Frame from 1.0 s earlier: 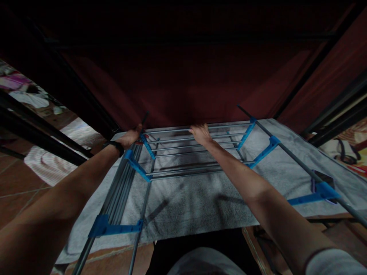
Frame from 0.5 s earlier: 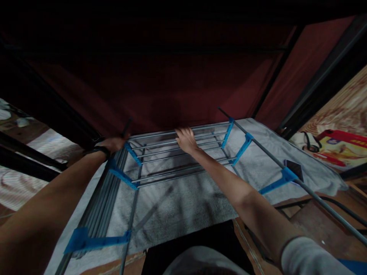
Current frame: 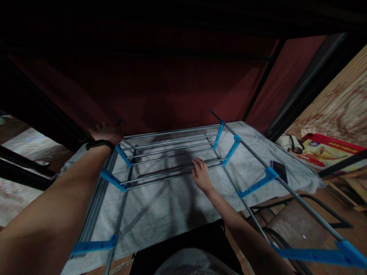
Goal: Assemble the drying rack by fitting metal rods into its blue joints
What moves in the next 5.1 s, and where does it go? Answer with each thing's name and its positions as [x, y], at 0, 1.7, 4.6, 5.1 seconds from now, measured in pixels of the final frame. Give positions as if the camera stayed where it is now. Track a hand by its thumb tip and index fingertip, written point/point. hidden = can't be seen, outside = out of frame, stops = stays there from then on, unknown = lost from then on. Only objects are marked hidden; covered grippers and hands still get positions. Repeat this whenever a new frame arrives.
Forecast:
left hand: [128, 131]/[117, 126] [173, 176]/[174, 172] unknown
right hand: [194, 170]/[191, 161] [201, 192]/[198, 185] stops

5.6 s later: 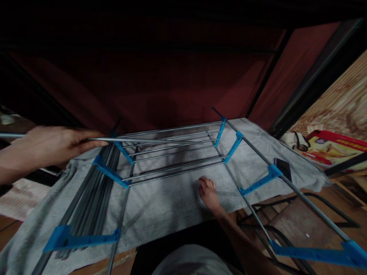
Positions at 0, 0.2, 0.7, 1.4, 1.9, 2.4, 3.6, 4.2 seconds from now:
gray metal rod: [97, 139] [140, 135] [177, 153] [186, 189] [183, 192] [176, 191] [176, 167] [176, 164]
left hand: [111, 142]/[102, 137] [149, 140]/[146, 139] [184, 156]/[182, 155] [171, 195]/[172, 196] [171, 199]/[175, 196] [173, 194]/[177, 191] [176, 170]/[174, 168] [175, 165]/[174, 163]
right hand: [202, 188]/[197, 181] [202, 188]/[197, 181] [204, 188]/[199, 182] [211, 183]/[211, 177] [219, 181]/[217, 181] [220, 175]/[219, 177] [225, 141]/[225, 143] [227, 141]/[226, 142]

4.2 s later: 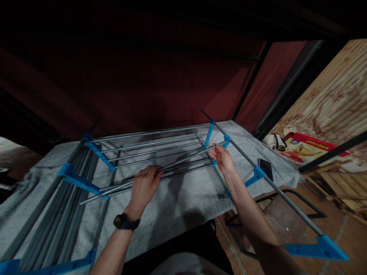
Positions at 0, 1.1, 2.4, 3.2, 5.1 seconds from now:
drying rack frame with blue joints: [163, 163] [167, 169] hidden [166, 171] [164, 170]
gray metal rod: [162, 170] [165, 162] [154, 159] [169, 157] [169, 157]
left hand: [162, 171]/[161, 169] [163, 166]/[165, 161] [163, 160]/[164, 156] [157, 162]/[164, 159] [78, 155]/[83, 172]
right hand: [215, 144]/[214, 145] [224, 149]/[224, 144] unknown

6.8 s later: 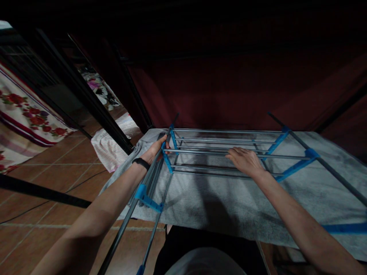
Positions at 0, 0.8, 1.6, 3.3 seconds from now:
gray metal rod: [229, 154] [223, 153] stops
right hand: [227, 156]/[230, 158] [226, 155]/[228, 152] [228, 154]/[232, 156] [282, 178]/[280, 172]

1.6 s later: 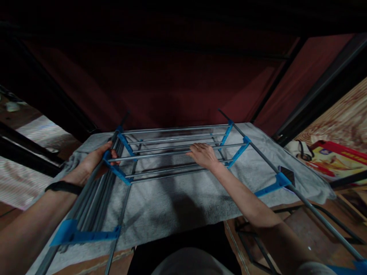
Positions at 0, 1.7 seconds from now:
right hand: [186, 153]/[192, 154] [231, 165]/[230, 160]

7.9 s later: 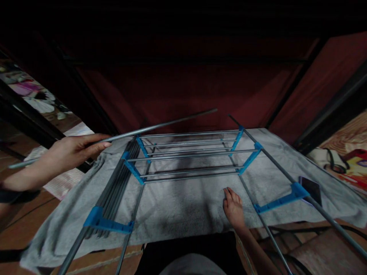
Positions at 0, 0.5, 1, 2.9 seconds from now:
gray metal rod: [112, 139] [189, 134] [201, 164] [199, 197]
left hand: [106, 144]/[106, 141] [188, 138]/[186, 134] [201, 167]/[199, 166] [183, 202]/[184, 201]
right hand: [228, 201]/[224, 190] [228, 200]/[224, 190] [229, 200]/[224, 190] [237, 195]/[237, 194]

